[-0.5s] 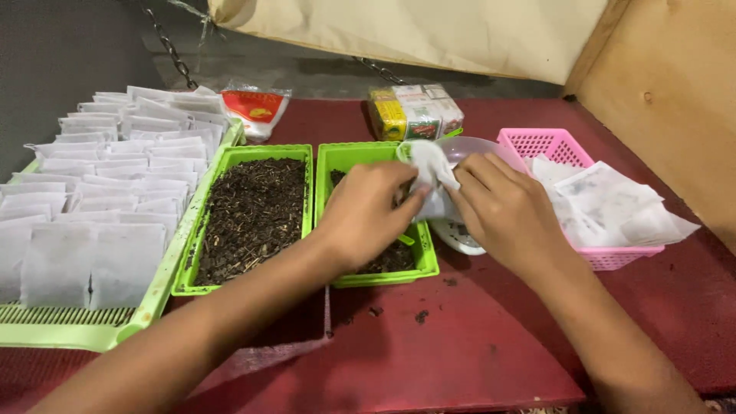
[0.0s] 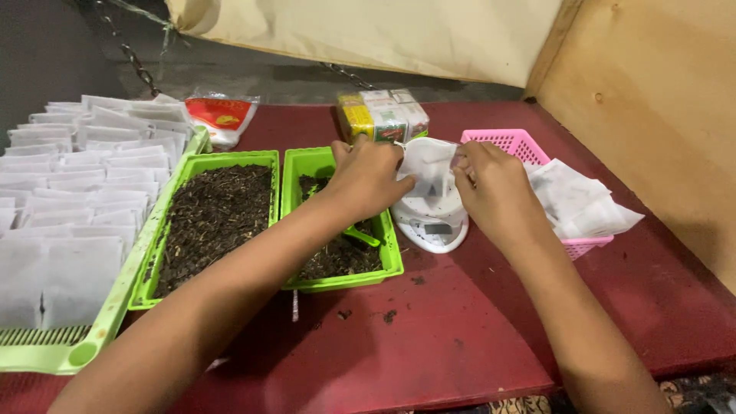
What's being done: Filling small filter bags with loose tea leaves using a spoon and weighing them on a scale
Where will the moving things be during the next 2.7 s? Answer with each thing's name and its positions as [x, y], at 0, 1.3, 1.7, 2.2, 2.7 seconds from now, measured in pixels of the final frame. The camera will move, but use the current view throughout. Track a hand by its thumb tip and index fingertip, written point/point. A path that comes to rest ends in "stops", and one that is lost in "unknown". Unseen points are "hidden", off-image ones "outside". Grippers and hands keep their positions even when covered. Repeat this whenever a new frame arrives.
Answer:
left hand: [412, 181]/[395, 176] [406, 191]/[403, 182] [416, 194]/[403, 187] [415, 196]/[406, 182] [416, 195]/[408, 183]
right hand: [459, 171]/[460, 160] [444, 174]/[453, 200] [447, 169]/[458, 183] [481, 175]/[464, 168] [474, 197]/[459, 197]

